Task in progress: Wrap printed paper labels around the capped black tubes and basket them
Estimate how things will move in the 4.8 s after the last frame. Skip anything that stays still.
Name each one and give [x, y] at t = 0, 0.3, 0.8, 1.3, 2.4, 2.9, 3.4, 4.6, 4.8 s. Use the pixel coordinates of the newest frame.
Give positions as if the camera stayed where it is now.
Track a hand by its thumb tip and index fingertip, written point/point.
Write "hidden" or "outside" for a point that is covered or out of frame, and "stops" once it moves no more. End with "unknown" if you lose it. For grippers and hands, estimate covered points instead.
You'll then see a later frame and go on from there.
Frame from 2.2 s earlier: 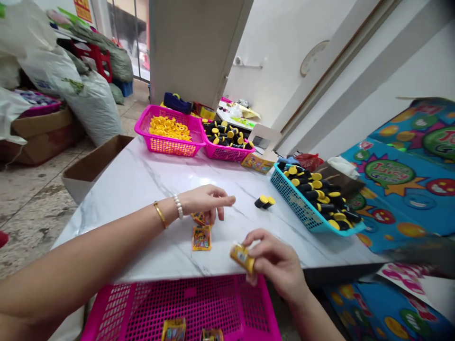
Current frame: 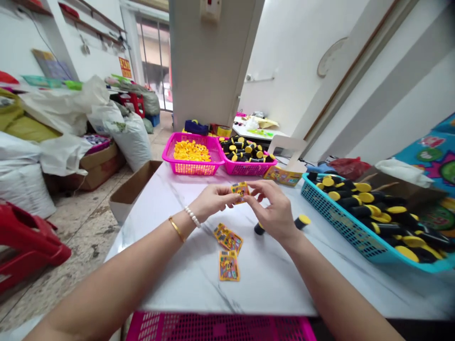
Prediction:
black tube with yellow cap: [259, 228] [259, 228] [259, 228] [259, 228] hidden [258, 205] [254, 200] [247, 205] [241, 205]
yellow printed label: [240, 189] [242, 220] [239, 237] [253, 206] [248, 206] [232, 197] [238, 199] [239, 203] [238, 204]
yellow printed label: hidden hidden [226, 200] [240, 262] stops
left hand: [244, 196]/[242, 202] [242, 223]/[233, 230] [230, 203]/[225, 204] [249, 195]/[244, 205] [257, 203]/[249, 206] [233, 195]/[235, 194] [237, 197]/[238, 196] [249, 206]/[247, 203] [252, 208]/[250, 206]
right hand: [248, 195]/[247, 185] [244, 203]/[243, 210] [238, 224]/[237, 230] [260, 197]/[260, 212] [256, 202]/[251, 208] [263, 210]/[258, 201] [261, 199]/[260, 197] [251, 211]/[252, 198] [247, 213]/[248, 205]

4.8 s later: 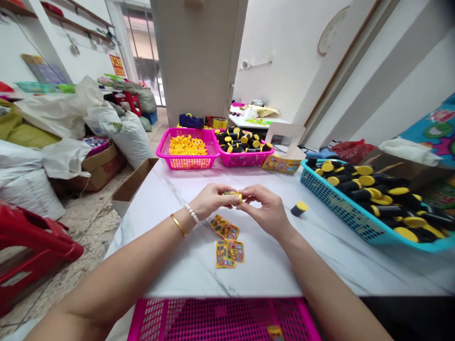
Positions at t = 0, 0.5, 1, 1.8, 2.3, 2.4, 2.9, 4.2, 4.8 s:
black tube with yellow cap: [235, 198] [236, 197] [240, 197] [245, 204] [254, 233] [266, 279] outside stops
black tube with yellow cap: [299, 209] [299, 209] [299, 209] [299, 209] [299, 209] [299, 209] [296, 211] [253, 222] [253, 222]
yellow printed label: [232, 197] [234, 196] [239, 196] [246, 204] [254, 233] [266, 279] outside stops
yellow printed label: [235, 251] [235, 251] [235, 251] [235, 251] [235, 251] [235, 251] [235, 251] [245, 208] [246, 191]
left hand: [243, 200]/[243, 198] [241, 203]/[241, 198] [235, 191]/[232, 199] [239, 192]/[240, 208] [245, 197]/[246, 216] [245, 197]/[244, 210] [233, 224]/[230, 222] [242, 214]/[240, 216] [239, 183]/[235, 197]
right hand: [239, 205]/[240, 197] [236, 206]/[239, 198] [242, 202]/[241, 191] [243, 209]/[243, 201] [253, 252]/[250, 245] [264, 305]/[258, 298] [296, 203]/[296, 196] [247, 210]/[248, 215] [251, 188]/[248, 204]

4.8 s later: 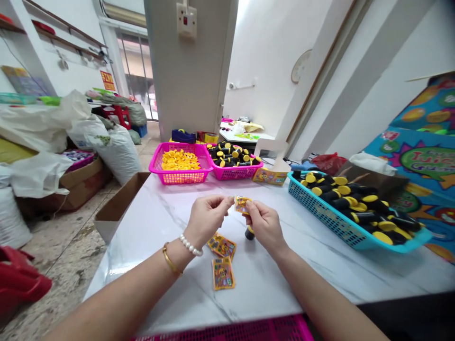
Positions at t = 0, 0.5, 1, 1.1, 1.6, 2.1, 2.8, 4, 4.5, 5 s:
black tube with yellow cap: [250, 233] [250, 233] [252, 238] [249, 236] [241, 208] [241, 211] [237, 211] [235, 223] [237, 222] [234, 228]
yellow printed label: [242, 205] [232, 207] [219, 203] [217, 202] [228, 207] [228, 209] [227, 211] [234, 222] [236, 222] [232, 228]
left hand: [235, 198]/[232, 211] [235, 201]/[229, 207] [221, 197]/[218, 201] [218, 196]/[216, 201] [224, 204]/[225, 205] [226, 204]/[224, 206] [238, 214]/[236, 211] [234, 207]/[238, 226] [238, 210]/[237, 223] [239, 210]/[237, 226]
right hand: [247, 201]/[245, 217] [239, 220]/[239, 211] [240, 228]/[241, 230] [241, 227]/[242, 232] [245, 211]/[245, 203] [244, 213]/[244, 208] [243, 217]/[243, 205] [242, 225]/[241, 218] [243, 227]/[244, 219] [240, 232]/[238, 225]

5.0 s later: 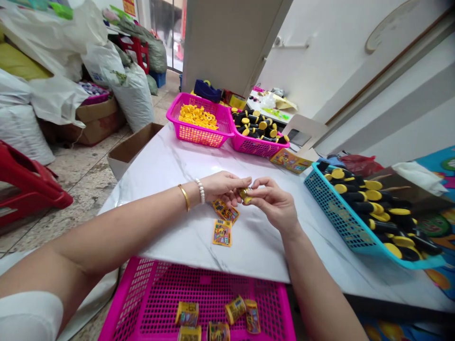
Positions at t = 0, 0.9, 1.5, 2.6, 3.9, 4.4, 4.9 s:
black tube with yellow cap: [245, 195] [252, 180] [253, 182] [252, 268] hidden hidden hidden
yellow printed label: [245, 195] [252, 180] [251, 182] [252, 268] hidden hidden hidden
left hand: [258, 179]/[248, 195] [260, 185]/[254, 180] [261, 186]/[252, 183] [242, 191]/[247, 186] [237, 189]/[224, 192] stops
right hand: [252, 201]/[252, 193] [257, 185]/[259, 179] [255, 191]/[261, 179] [266, 261]/[254, 254] [289, 288]/[280, 290] unknown

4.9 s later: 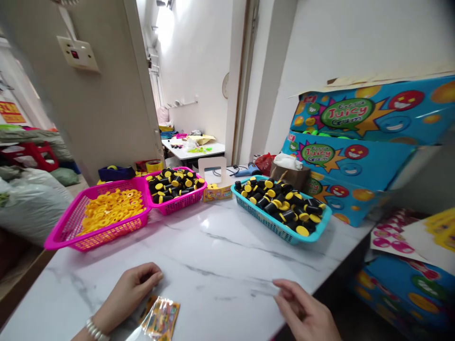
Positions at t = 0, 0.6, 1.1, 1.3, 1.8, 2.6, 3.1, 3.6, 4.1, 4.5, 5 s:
turquoise basket of black tubes: [280, 208] [281, 210] [274, 229] [267, 226] [263, 219] [240, 248] [237, 239] [241, 244] stops
left hand: [164, 272]/[159, 285] [162, 273]/[161, 282] [162, 273]/[161, 282] [162, 273]/[161, 282] [162, 275]/[162, 281] [163, 277]/[162, 282] [135, 300]/[138, 305] outside outside/[103, 340] outside outside

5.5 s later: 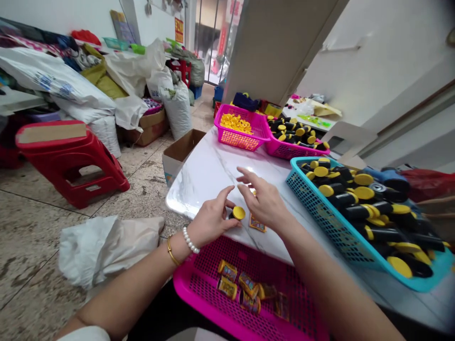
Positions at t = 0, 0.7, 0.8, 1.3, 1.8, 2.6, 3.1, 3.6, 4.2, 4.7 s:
black tube with yellow cap: [237, 215] [236, 214] [236, 213] [304, 224] [297, 236] [297, 238] [302, 213] stops
yellow printed label: [263, 206] [263, 206] [263, 206] [263, 206] [263, 206] [263, 206] [263, 206] [267, 185] [263, 178] [265, 177]
left hand: [239, 223]/[236, 188] [238, 222]/[227, 180] [238, 221]/[227, 181] [301, 236]/[303, 184] [294, 242]/[310, 202] [262, 203]/[265, 196] [265, 189]/[264, 184] [273, 191]/[266, 191] [263, 164]/[258, 172] [273, 175]/[264, 183]
right hand: [241, 188]/[235, 171] [241, 177]/[237, 166] [257, 177]/[246, 173] [310, 231]/[298, 213] [314, 212]/[306, 206] [296, 237]/[292, 221] [272, 222]/[268, 213] [276, 195]/[274, 186] [277, 171]/[271, 185] [280, 173]/[272, 184]

